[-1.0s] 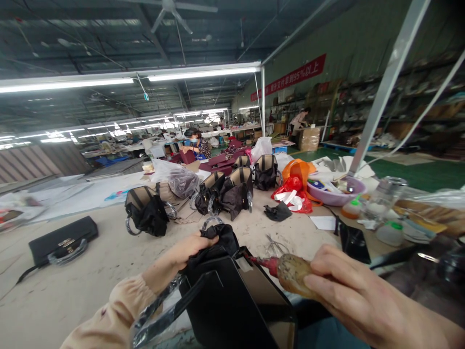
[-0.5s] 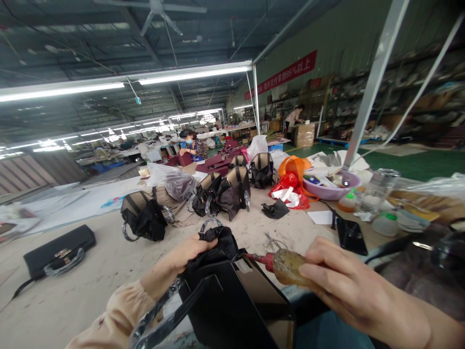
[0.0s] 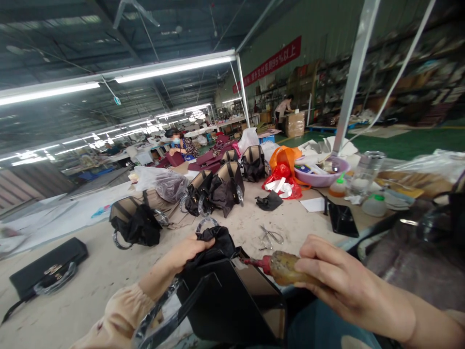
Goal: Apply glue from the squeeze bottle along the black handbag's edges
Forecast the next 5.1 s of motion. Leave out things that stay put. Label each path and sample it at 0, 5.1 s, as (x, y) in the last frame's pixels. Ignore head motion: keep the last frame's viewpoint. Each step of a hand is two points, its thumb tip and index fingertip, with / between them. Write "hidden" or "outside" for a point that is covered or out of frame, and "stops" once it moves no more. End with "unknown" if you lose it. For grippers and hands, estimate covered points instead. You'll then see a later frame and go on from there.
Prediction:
glue squeeze bottle with red nozzle: (286, 269) (307, 287)
black handbag with tan sides and wrapped handles: (222, 296) (237, 280)
left hand: (219, 240)/(216, 246) (242, 236)/(232, 240)
right hand: (308, 276)/(296, 274) (322, 295)/(312, 298)

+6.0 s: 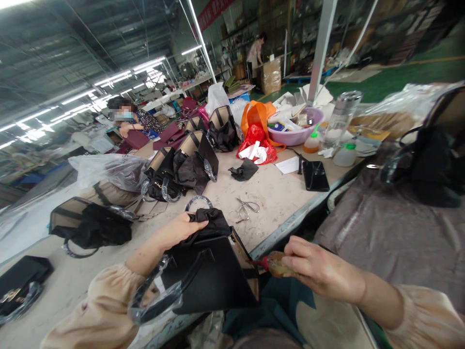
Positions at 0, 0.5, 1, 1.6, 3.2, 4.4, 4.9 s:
right hand: (291, 267)/(285, 272) (288, 262)/(282, 261) (290, 263)/(284, 263) (284, 272)/(279, 270) (284, 260)/(279, 256) (281, 266)/(278, 264) (284, 268)/(280, 267)

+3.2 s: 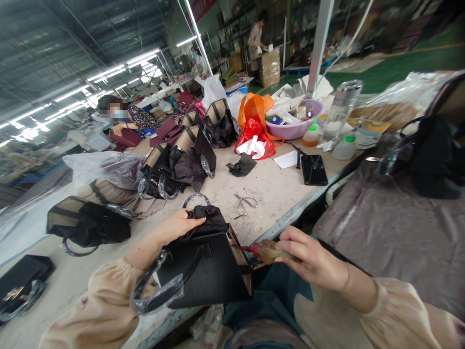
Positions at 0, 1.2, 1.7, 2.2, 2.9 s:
glue squeeze bottle with red nozzle: (271, 252) (272, 258) (273, 260) (274, 270) (275, 262)
right hand: (280, 255)/(275, 251) (278, 261)/(274, 259) (280, 263)/(277, 261) (279, 268)/(278, 269) (282, 263)/(279, 261)

